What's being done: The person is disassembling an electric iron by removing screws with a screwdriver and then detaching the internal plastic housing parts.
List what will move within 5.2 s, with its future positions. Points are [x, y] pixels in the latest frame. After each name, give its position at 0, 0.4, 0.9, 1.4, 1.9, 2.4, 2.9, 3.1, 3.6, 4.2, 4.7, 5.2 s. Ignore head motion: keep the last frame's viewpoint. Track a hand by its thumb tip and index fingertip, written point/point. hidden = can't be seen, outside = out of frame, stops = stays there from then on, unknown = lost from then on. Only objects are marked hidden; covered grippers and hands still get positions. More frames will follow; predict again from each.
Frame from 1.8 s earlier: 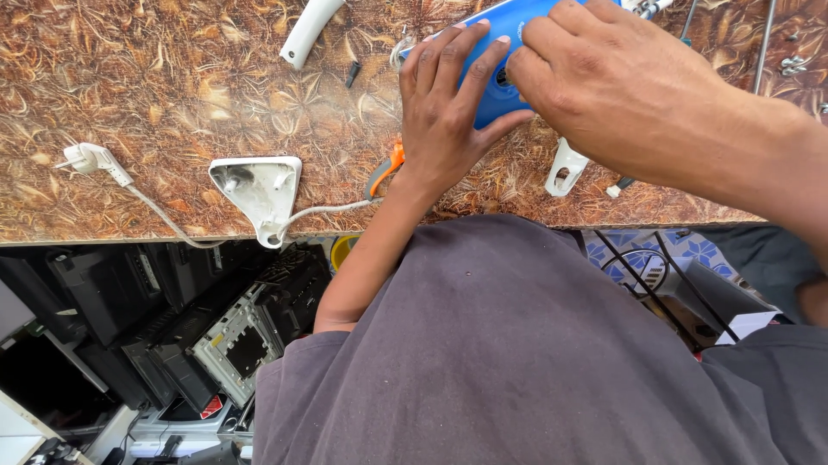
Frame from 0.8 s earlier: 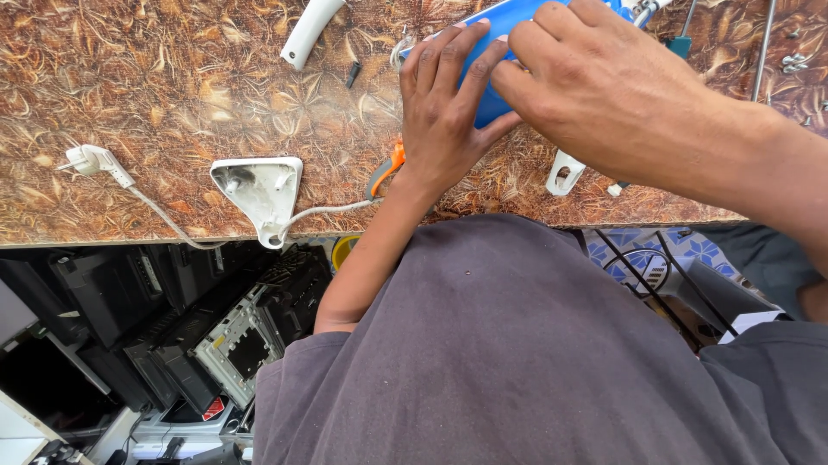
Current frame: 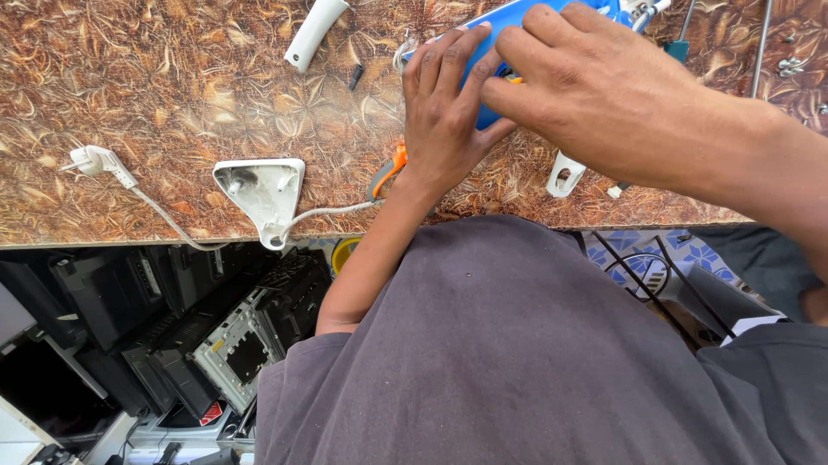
blue iron body: [498, 52] [501, 55] [499, 50] [542, 50] [551, 49] [560, 29] [561, 38] [555, 50] [547, 62] stops
slim yellow and grey screwdriver: [514, 80] [524, 80] [512, 81] [665, 89] [728, 119] [717, 76] stops
left hand: [533, 105]/[503, 47] [535, 108]/[504, 47] [531, 105]/[500, 50] [538, 108]/[509, 38] [545, 95]/[512, 35] [561, 69]/[522, 14] [541, 80]/[516, 23] [538, 98]/[509, 39] [514, 29]/[494, 10] outside outside [485, 11]/outside
right hand: [534, 95]/[516, 93] [541, 98]/[530, 101] [541, 99]/[518, 103] [658, 112]/[687, 84] [713, 137]/[721, 124] [689, 110]/[693, 92] [699, 115]/[692, 96] [703, 123]/[690, 101] [719, 129]/[704, 111] [726, 127]/[708, 109] [715, 117]/[705, 105] [707, 102]/[717, 101]

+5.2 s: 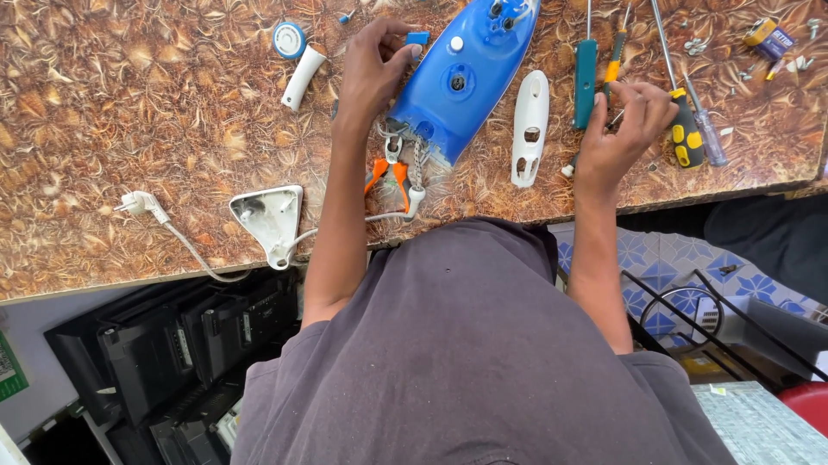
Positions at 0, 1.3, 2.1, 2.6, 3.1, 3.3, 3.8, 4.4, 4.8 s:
slim yellow and grey screwdriver: [613, 68] [457, 59] [440, 64] [428, 66] [437, 64] [438, 67] stops
blue plastic button piece: [417, 40] [402, 63] stops
left hand: [418, 52]/[412, 38] [476, 129]/[423, 61] stops
right hand: [607, 87]/[615, 85] [468, 68]/[473, 63] [452, 74]/[456, 65] [443, 75]/[460, 80] [441, 77]/[457, 71] [444, 79]/[469, 77] [454, 81]/[465, 87] stops

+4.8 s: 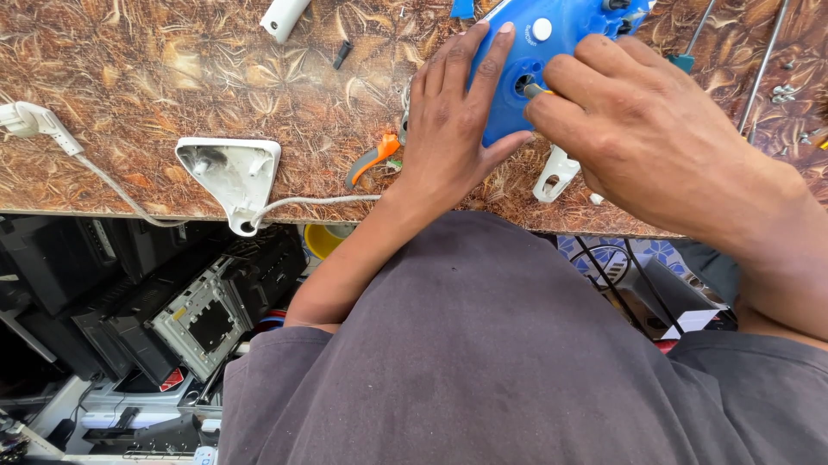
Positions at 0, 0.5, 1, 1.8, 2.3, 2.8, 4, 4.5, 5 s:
blue iron body: [536, 58] [536, 57] [536, 58] [533, 61] [534, 59] [538, 57] [551, 69] stops
slim yellow and grey screwdriver: [540, 92] [551, 93] [532, 87] [532, 92] [536, 93] [672, 128] [715, 111] [725, 106] [725, 106]
left hand: [533, 135]/[506, 34] [532, 137]/[503, 34] [533, 134]/[506, 35] [530, 136]/[506, 35] [531, 134]/[506, 34] [530, 132]/[502, 32] outside unknown
right hand: [558, 114]/[570, 131] [550, 104]/[566, 97] [564, 112]/[575, 121] [576, 118]/[571, 132] [572, 126]/[571, 131] [668, 145]/[681, 116] [708, 135]/[723, 121] [684, 125]/[684, 107] [670, 150]/[666, 134]

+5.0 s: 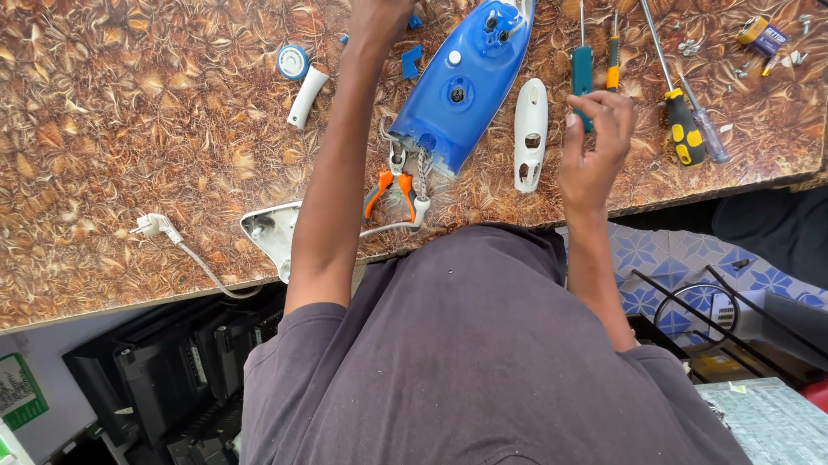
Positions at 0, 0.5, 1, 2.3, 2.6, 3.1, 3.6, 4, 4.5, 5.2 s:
small lime-green plastic lever: hidden [486, 16] [504, 17] [514, 25] [514, 32] [513, 31] [513, 30] [512, 30] [504, 23] [503, 27]
right hand: [576, 109]/[571, 101] [625, 147]/[623, 132] [619, 142]/[613, 130] [619, 136]/[609, 128] [619, 134]/[610, 126] [616, 123]/[605, 118] [614, 121]/[603, 119] [615, 124]/[602, 122] [615, 121]/[603, 118] [614, 128]/[601, 127]

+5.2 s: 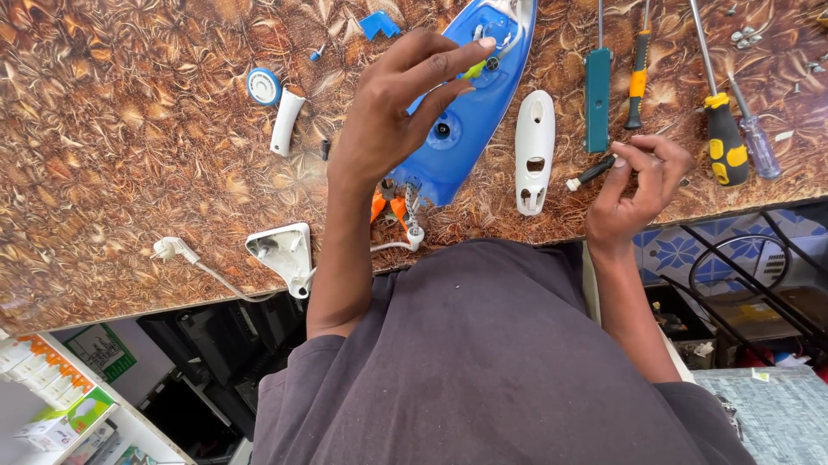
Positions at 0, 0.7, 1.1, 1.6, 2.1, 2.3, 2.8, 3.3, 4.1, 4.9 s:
blue iron body: [463, 110] [463, 110] [463, 110] [463, 110] [463, 110] [463, 110] [463, 110] [437, 96] [426, 98] [427, 99]
left hand: [468, 86]/[482, 46] [481, 93]/[480, 54] [480, 99]/[485, 57] [470, 85]/[492, 57] [468, 82]/[482, 47] [467, 81]/[480, 45] [480, 79]/[439, 21] [471, 79]/[456, 53] [455, 79]/[446, 63] [454, 78]/[445, 64]
right hand: [627, 155]/[614, 148] [630, 156]/[615, 148] [631, 155]/[615, 148] [630, 156]/[614, 149] [630, 158]/[614, 150] [630, 156]/[614, 149] [636, 174]/[625, 159] [478, 72]/[452, 57] [467, 62]/[460, 64] [476, 53]/[465, 62]

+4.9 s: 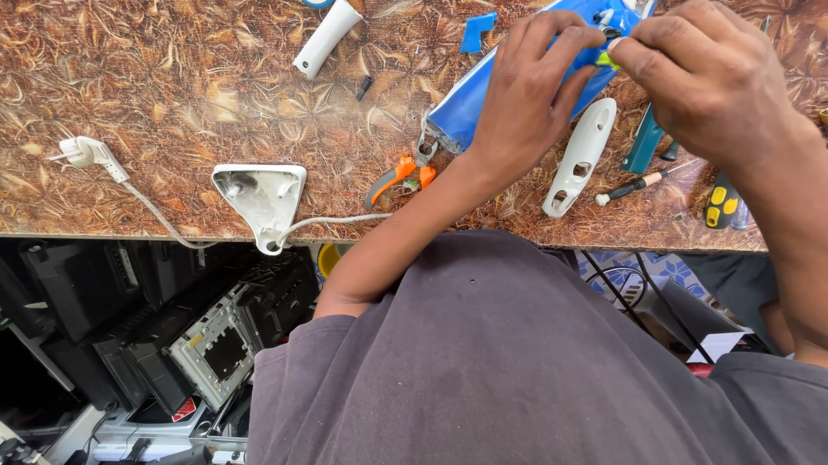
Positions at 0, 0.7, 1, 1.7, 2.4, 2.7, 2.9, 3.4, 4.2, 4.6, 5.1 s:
blue iron body: [533, 72] [528, 75] [529, 72] [531, 74] [535, 77] [532, 76] [532, 76] [528, 75] [531, 83] [556, 104] [556, 104]
small lime-green plastic lever: [605, 58] [606, 59] [621, 49] [614, 61] [622, 62] [612, 63] [607, 62] [602, 64] [603, 67] [628, 62] [628, 62]
left hand: [594, 61]/[597, 43] [595, 62]/[596, 47] [597, 60]/[599, 39] [601, 60]/[603, 44] [603, 60]/[604, 44] [601, 60]/[604, 45] [598, 63]/[603, 44] [588, 65]/[601, 46] [588, 64]/[602, 43] [537, 128]/[534, 92] [481, 211]/[480, 188]
right hand: [643, 44]/[615, 48] [635, 50]/[609, 48] [616, 51]/[603, 32] [623, 56]/[612, 57] [638, 57]/[624, 52] [620, 54]/[610, 55] [613, 49]/[613, 45] [604, 53]/[617, 49] [605, 54]/[634, 56] [730, 29]/[737, 4] outside

